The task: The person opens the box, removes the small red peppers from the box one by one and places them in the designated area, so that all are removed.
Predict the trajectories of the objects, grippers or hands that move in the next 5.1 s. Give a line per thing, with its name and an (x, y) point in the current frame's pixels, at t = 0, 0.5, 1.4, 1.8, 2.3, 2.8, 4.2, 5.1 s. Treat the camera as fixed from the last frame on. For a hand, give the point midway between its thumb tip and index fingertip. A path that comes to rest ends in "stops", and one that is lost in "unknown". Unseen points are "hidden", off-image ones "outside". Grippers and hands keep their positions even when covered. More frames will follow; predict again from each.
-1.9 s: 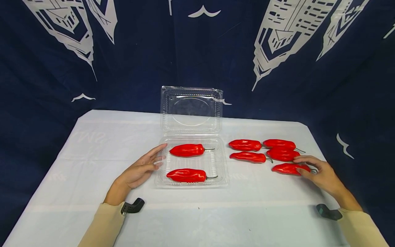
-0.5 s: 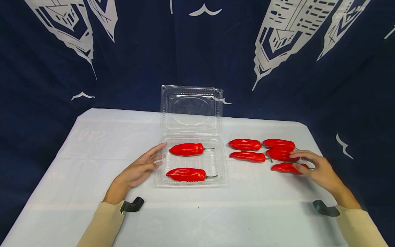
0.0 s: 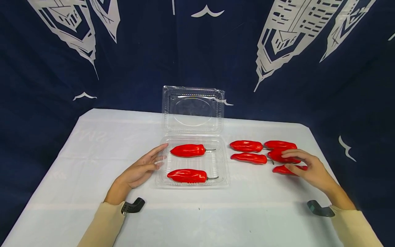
right hand: (288, 162) (278, 160) (258, 160) (246, 159) (226, 162) (207, 167) (197, 174) (195, 176)

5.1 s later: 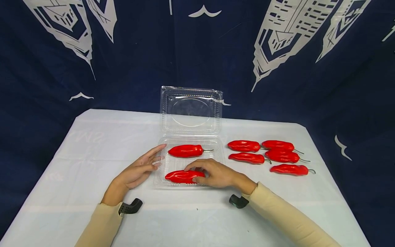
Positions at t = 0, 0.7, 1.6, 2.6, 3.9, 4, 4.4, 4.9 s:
small red pepper: (185, 177) (185, 177) (188, 175) (192, 167) (225, 159) (227, 159) (238, 161) (248, 165)
right hand: (193, 176) (192, 177) (194, 175) (200, 167) (233, 159) (235, 159) (246, 160) (256, 164)

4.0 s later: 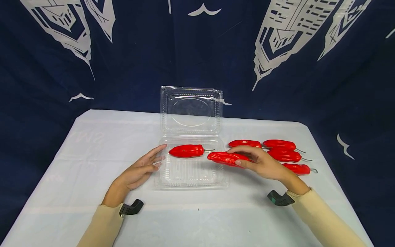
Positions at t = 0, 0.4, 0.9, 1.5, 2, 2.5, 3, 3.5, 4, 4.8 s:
small red pepper: (228, 159) (239, 161) (249, 165) (252, 169) (251, 169) (253, 170) (253, 169) stops
right hand: (237, 159) (247, 160) (257, 164) (258, 169) (256, 169) (258, 169) (259, 167) (260, 165) (260, 163) (252, 153)

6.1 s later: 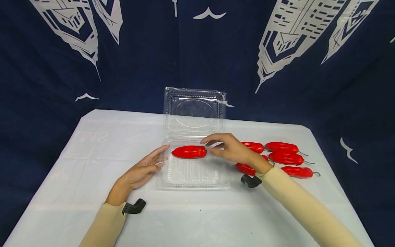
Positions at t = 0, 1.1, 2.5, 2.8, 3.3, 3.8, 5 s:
small red pepper: (189, 152) (191, 155) (191, 161) (191, 159) (193, 149) (204, 134) (250, 128)
right hand: (209, 149) (197, 156) (198, 164) (197, 162) (202, 153) (214, 139) (258, 131)

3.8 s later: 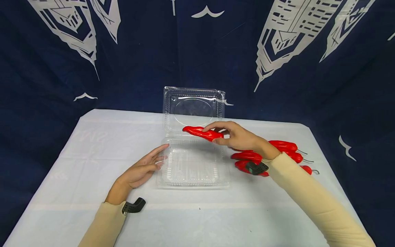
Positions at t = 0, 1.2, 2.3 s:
small red pepper: (203, 133) (249, 127) (258, 133)
right hand: (213, 137) (257, 129) (266, 136)

